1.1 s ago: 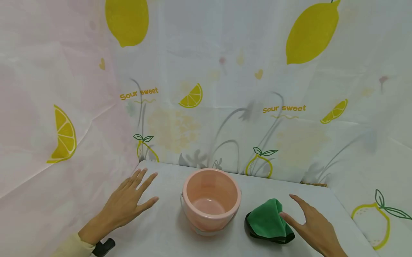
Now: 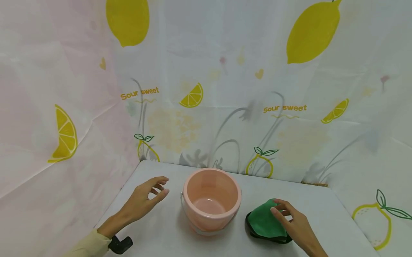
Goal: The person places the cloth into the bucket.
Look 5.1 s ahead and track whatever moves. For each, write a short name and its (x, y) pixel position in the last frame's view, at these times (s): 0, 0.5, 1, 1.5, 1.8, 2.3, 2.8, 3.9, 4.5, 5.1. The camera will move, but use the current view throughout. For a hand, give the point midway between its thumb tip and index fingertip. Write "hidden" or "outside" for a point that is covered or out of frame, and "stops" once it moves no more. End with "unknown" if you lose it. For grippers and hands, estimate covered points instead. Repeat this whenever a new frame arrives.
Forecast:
green cloth with dark edging: (268, 221) (268, 221) (268, 221) (268, 221) (267, 221) (267, 221) (268, 223) (271, 211) (272, 202) (269, 195)
left hand: (165, 186) (177, 186) (184, 188) (187, 190) stops
right hand: (269, 204) (265, 205) (263, 207) (263, 212) (264, 215) (265, 216) (266, 217) (270, 204) (272, 196) (269, 188)

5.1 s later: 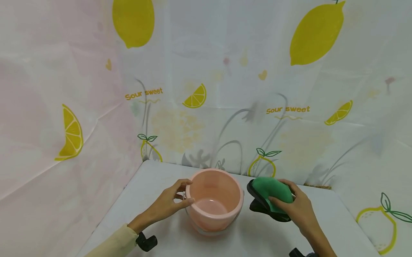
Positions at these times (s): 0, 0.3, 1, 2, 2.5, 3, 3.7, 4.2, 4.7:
green cloth with dark edging: (271, 196) (268, 192) (254, 186) (226, 181) (218, 185) (213, 188) (210, 194) (210, 194) (210, 199)
right hand: (271, 189) (268, 185) (254, 179) (226, 174) (218, 178) (212, 181) (209, 187) stops

